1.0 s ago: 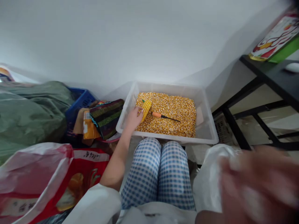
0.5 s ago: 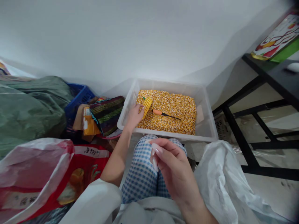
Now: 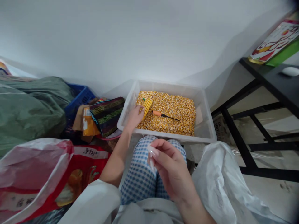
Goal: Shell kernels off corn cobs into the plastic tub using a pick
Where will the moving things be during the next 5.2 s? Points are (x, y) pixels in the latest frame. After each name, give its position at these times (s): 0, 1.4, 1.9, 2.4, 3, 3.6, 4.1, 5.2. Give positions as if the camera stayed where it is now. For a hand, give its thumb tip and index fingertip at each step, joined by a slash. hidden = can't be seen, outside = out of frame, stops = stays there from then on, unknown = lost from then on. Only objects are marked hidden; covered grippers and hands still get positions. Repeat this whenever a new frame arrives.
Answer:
yellow corn cob: (147, 108) (143, 110) (155, 103) (155, 104) (155, 106) (155, 106) (150, 100) (139, 92)
orange-handled screwdriver: (164, 115) (159, 116) (176, 98) (172, 95) (170, 96) (168, 98) (168, 98) (173, 111)
left hand: (144, 110)/(145, 108) (151, 101)/(146, 98) (156, 89)/(155, 91) unknown
right hand: (152, 152)/(152, 149) (157, 119)/(157, 116) (173, 89)/(174, 91) (175, 86)/(177, 89) (173, 87)/(176, 91) (176, 88)/(175, 93) (171, 97)/(172, 97) (145, 101)/(146, 100)

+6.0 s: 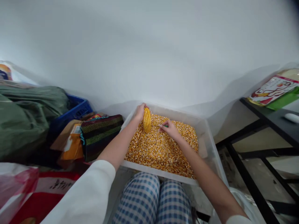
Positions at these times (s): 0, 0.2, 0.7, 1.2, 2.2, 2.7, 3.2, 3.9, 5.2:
yellow corn cob: (146, 119) (147, 120) (148, 120) (148, 121) (149, 122) (156, 127) (150, 124) (149, 124) (152, 126)
small green-handled pick: (163, 125) (158, 126) (156, 127) (157, 128) (156, 130) (162, 130) (160, 129) (158, 129) (160, 131)
right hand: (159, 126)/(161, 126) (157, 127)/(156, 126) (157, 130)/(158, 131) (157, 131)/(158, 133) (156, 133)/(157, 135) (160, 133)/(161, 135) (160, 131)/(161, 134) (158, 131)/(159, 133) (158, 133)/(159, 136)

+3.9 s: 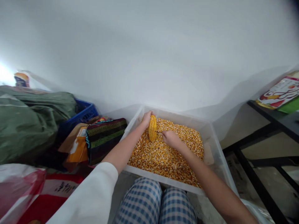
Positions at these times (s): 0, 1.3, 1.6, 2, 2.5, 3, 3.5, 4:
yellow corn cob: (153, 128) (155, 129) (157, 130) (160, 134) (158, 132) (156, 130) (162, 134) (166, 133)
small green-handled pick: (162, 133) (163, 135) (166, 135) (168, 136) (165, 132) (165, 134) (169, 137) hidden
left hand: (152, 111)/(155, 114) (159, 114)/(160, 118) (162, 114)/(163, 120) (170, 120)/(169, 127) unknown
right hand: (161, 134)/(163, 137) (162, 137)/(163, 140) (164, 137)/(166, 141) (167, 139)/(169, 143) (164, 134)/(165, 137) (164, 137)/(166, 140) (167, 139)/(168, 142) (168, 142)/(170, 145)

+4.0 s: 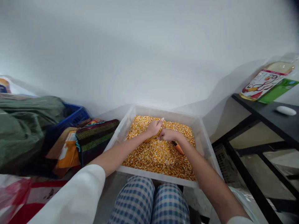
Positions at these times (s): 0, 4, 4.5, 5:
yellow corn cob: (156, 131) (146, 128) (146, 129) hidden
left hand: (163, 119)/(163, 128) (149, 114)/(151, 117) (149, 115)/(152, 117) unknown
right hand: (159, 140)/(162, 142) (154, 135)/(154, 136) (153, 136)/(154, 136) (151, 132)/(153, 136)

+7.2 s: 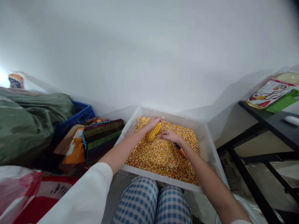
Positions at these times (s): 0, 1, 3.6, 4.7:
left hand: (162, 117)/(162, 124) (154, 114)/(156, 118) (155, 115)/(157, 119) (168, 123)/(166, 129)

